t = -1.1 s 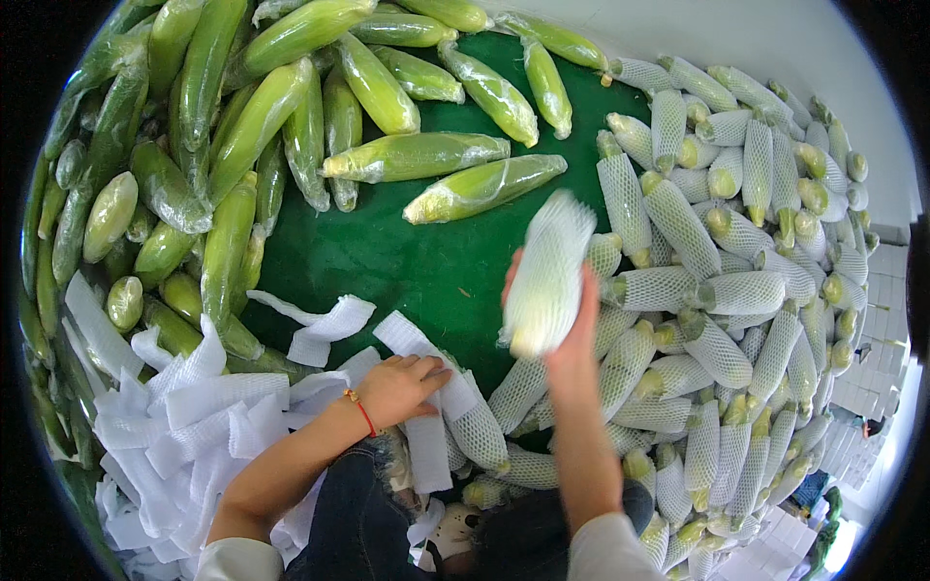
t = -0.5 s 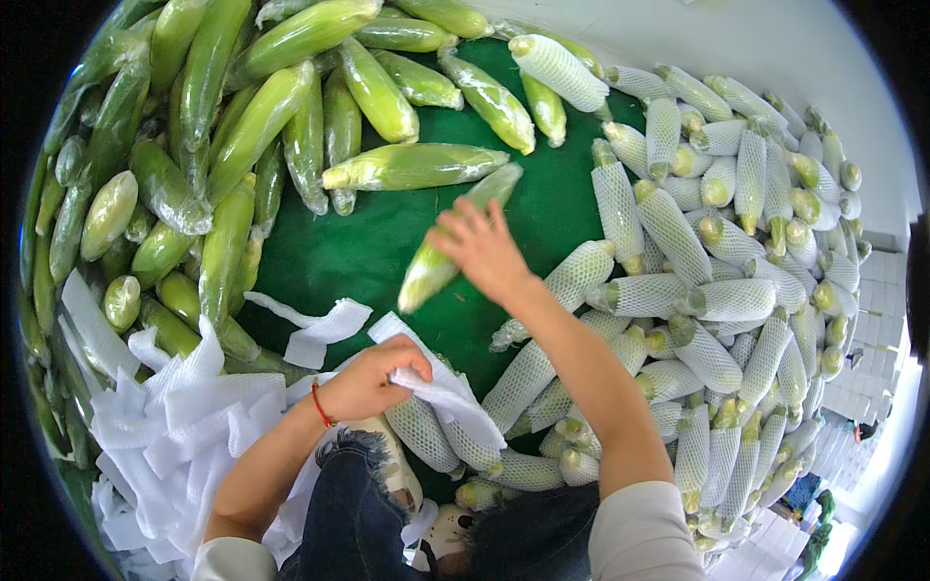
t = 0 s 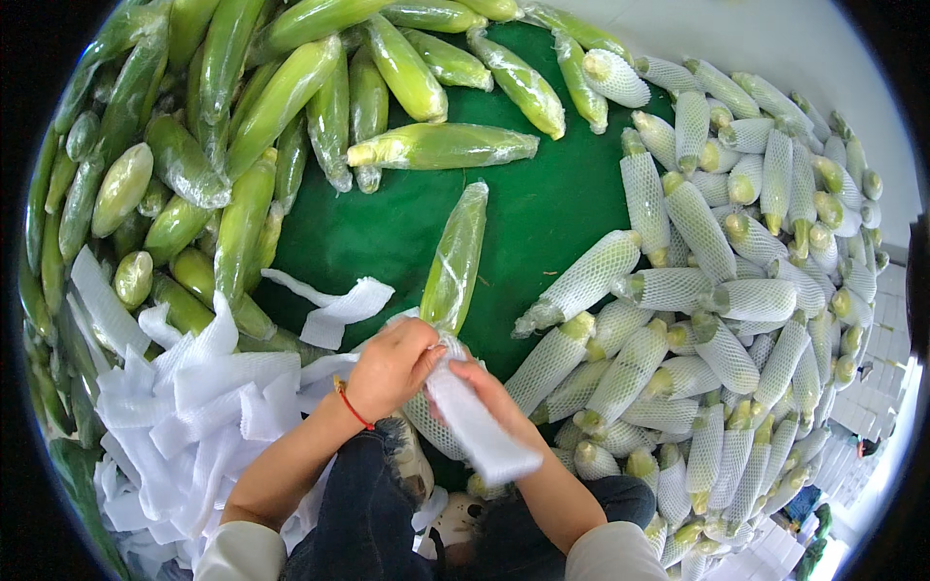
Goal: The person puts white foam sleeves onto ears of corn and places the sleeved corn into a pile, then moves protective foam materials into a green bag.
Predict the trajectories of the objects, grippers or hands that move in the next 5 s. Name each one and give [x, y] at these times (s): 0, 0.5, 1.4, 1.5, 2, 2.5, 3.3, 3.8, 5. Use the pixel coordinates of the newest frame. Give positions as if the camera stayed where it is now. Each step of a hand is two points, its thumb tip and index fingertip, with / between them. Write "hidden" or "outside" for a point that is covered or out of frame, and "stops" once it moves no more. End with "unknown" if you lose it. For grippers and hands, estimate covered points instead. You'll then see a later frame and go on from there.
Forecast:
plastic-wrapped ear of corn: [455, 261] [449, 256] [475, 347] [479, 378] [694, 113] [621, 106] stops
white foam net sleeve: [477, 414] [435, 357] [468, 323] [478, 367] [693, 126] [621, 106] stops
plastic-wrapped ear of corn: [443, 145] [443, 145] [443, 145] [443, 145] [443, 145] [428, 211] [437, 232] [428, 270] [545, 291]
white foam net sleeve: hidden hidden [431, 378] [431, 378] [417, 327] [390, 396] [393, 324] [440, 306] [540, 276]
ear of corn in white foam sleeve: [469, 419] [469, 419] [469, 419] [469, 419] [469, 419] [469, 419] [469, 419] [469, 419] [623, 302]
left hand: [439, 348]/[428, 339] [422, 334]/[425, 278] [445, 267]/[454, 255] [464, 310]/[460, 256] [446, 379]/[465, 367] [415, 324]/[408, 303] [385, 298]/[389, 273] [392, 237]/[414, 238] [527, 205]/[526, 192]
right hand: [446, 368]/[432, 346] [460, 330]/[468, 286] [489, 277]/[467, 271] [522, 332]/[472, 313] [515, 177]/[533, 143] [431, 283]/[410, 272] [430, 320]/[442, 273] [462, 264]/[458, 252] [605, 313]/[643, 247]

